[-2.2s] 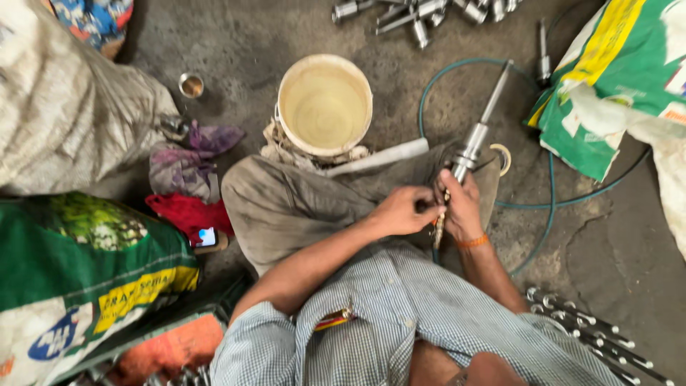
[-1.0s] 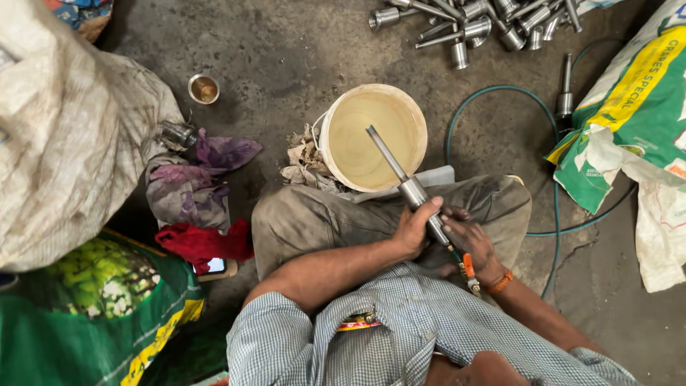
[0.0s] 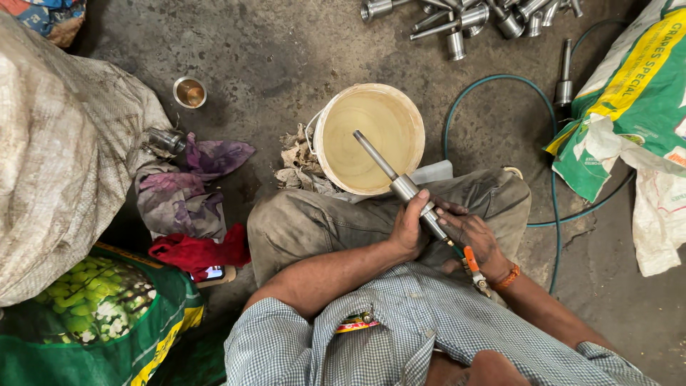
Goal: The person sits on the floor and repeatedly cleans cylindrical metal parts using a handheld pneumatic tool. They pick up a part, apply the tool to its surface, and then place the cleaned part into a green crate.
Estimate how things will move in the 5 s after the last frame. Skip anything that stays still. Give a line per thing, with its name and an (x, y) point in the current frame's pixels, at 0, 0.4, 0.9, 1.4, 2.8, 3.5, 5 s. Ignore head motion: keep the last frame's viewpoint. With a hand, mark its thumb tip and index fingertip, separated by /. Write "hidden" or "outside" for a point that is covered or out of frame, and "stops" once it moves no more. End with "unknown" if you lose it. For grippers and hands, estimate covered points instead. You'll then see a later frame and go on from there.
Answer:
pneumatic tool with orange valve and hose: (444, 236) (448, 231) (465, 212) (469, 197) (432, 173) (433, 171) (449, 262)
cylindrical steel part with shaft: (391, 174) (392, 172) (396, 162) (393, 155) (362, 149) (364, 149) (434, 197)
left hand: (422, 193)/(442, 206) (419, 188)/(445, 198) (429, 192)/(444, 180) (441, 199)/(442, 178) (429, 187)/(431, 169) (428, 190)/(431, 175) (475, 234)/(468, 221)
right hand: (442, 270)/(441, 221) (450, 264)/(446, 213) (494, 223)/(454, 194) (511, 199)/(451, 192) (460, 171)/(425, 164) (461, 171)/(427, 163) (427, 263)/(417, 261)

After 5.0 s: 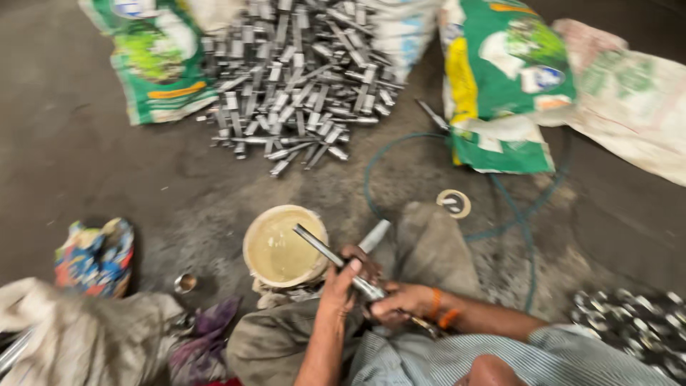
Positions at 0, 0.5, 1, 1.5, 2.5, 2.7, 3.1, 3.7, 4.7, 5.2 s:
pneumatic tool with orange valve and hose: (381, 298) (400, 276) (401, 274) (404, 278) (412, 250) (411, 244) stops
cylindrical steel part with shaft: (330, 255) (355, 236) (361, 233) (362, 236) (389, 208) stops
left hand: (357, 263)/(358, 257) (353, 274)/(339, 250) (364, 272)/(341, 243) (358, 265)/(337, 239) (313, 214)/(314, 201) (288, 174)/(291, 162) (159, 65)/(175, 50) outside outside outside
right hand: (376, 311)/(376, 316) (377, 285)/(384, 278) (381, 285)/(391, 279) (384, 289)/(390, 280) (402, 257)/(404, 255) (400, 251)/(406, 254) (396, 249)/(403, 250) (395, 248)/(403, 249) (398, 252)/(408, 257) (396, 250)/(404, 252)

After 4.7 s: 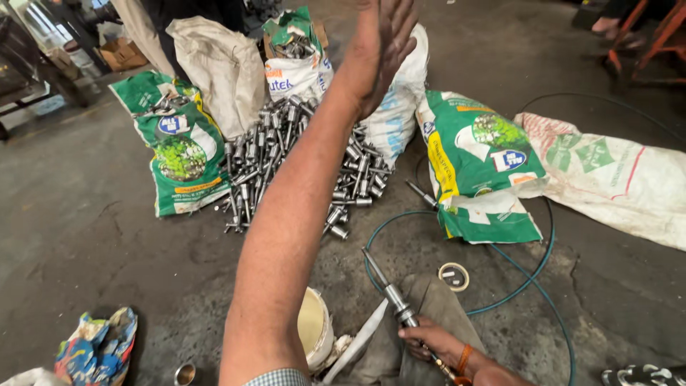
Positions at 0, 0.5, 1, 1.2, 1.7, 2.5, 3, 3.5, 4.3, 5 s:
pneumatic tool with orange valve and hose: (412, 325) (412, 322) (410, 319) (416, 323) (405, 346) (422, 322) (419, 314) (422, 314) (414, 302) (410, 302)
cylindrical steel part with shaft: (386, 284) (385, 281) (385, 279) (386, 281) (362, 309) (299, 258) hidden hidden hidden hidden
left hand: outside outside (361, 124)/(365, 113) (363, 215)/(343, 199) (350, 277)/(347, 284) (303, 246)/(300, 252) (251, 190)/(248, 187) outside outside outside
right hand: (401, 332)/(411, 336) (399, 330)/(408, 332) (399, 329)/(404, 329) (411, 334)/(419, 337) (400, 363)/(397, 352) (416, 335)/(412, 330) (414, 326)/(410, 322) (413, 322)/(429, 327) (407, 304)/(421, 307) (399, 312)/(407, 313)

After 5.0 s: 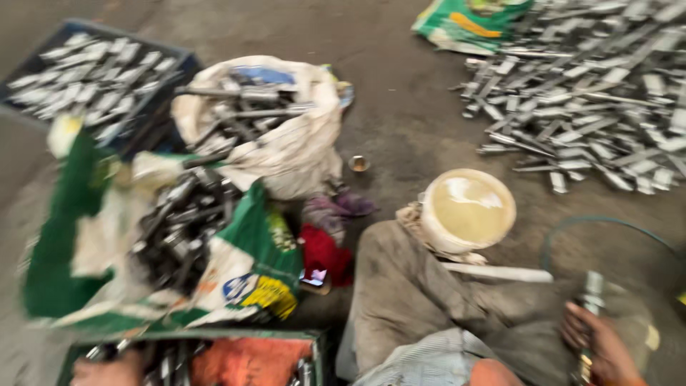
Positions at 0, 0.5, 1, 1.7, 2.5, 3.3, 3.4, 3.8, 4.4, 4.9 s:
pneumatic tool with orange valve and hose: (590, 311) (588, 321) (567, 330) (540, 350) (552, 325) (584, 315) (586, 317) (592, 319) (533, 333) (527, 325)
cylindrical steel part with shaft: (107, 351) hidden hidden (518, 271) (545, 261) (625, 272) (631, 279) (632, 265) (521, 263) (505, 257)
right hand: (568, 304)/(572, 313) (569, 316)/(580, 331) (546, 324)/(551, 319) (522, 352)/(518, 345) (523, 328)/(529, 322) (566, 296)/(564, 301) (569, 298)/(567, 304) (581, 306)/(581, 320) (540, 332)/(527, 321) (530, 330)/(530, 307)

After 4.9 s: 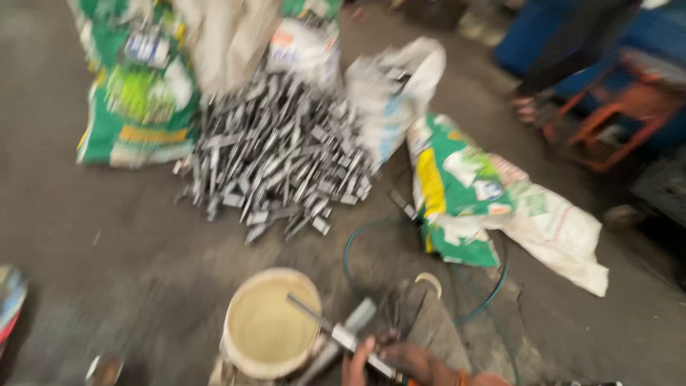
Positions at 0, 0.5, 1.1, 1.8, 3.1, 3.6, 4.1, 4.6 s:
pneumatic tool with orange valve and hose: (386, 370) (381, 365) (375, 362) (371, 340) (344, 299) (325, 297) (320, 299) (318, 299)
cylindrical steel part with shaft: (329, 327) (316, 330) (311, 331) (303, 323) (280, 310) (267, 311) stops
left hand: (368, 341)/(385, 335) (355, 337)/(373, 337) (343, 333)/(365, 333) (329, 325)/(358, 314) (317, 316)/(328, 308) (311, 316)/(317, 305) stops
right hand: (390, 370)/(375, 349) outside/(371, 350) outside/(364, 345) (385, 353)/(362, 326) (366, 279)/(337, 310) (342, 280)/(324, 294) (333, 282)/(319, 294) (332, 283)/(318, 295)

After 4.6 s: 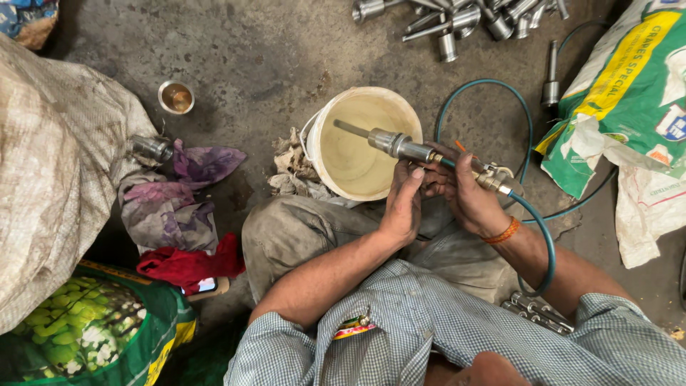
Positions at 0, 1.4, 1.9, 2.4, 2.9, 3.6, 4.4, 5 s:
pneumatic tool with orange valve and hose: (434, 158) (459, 276) (439, 223) (445, 220) (452, 220) (447, 200) (456, 199) (477, 189)
cylindrical steel part with shaft: (368, 134) (475, 228) (439, 176) (449, 168) (457, 164) (454, 92) hidden hidden
left hand: (416, 172)/(422, 160) (527, 290)/(525, 258) (479, 214)/(455, 183) (480, 218)/(453, 166) (471, 207)/(444, 159) (469, 99)/(452, 85) (354, 235)/(348, 207) outside
right hand: (467, 155)/(429, 148) (466, 287)/(439, 286) (428, 223)/(440, 206) (431, 225)/(433, 209) (437, 221)/(444, 202) (434, 207)/(435, 200) (442, 202)/(448, 203) (467, 184)/(477, 196)

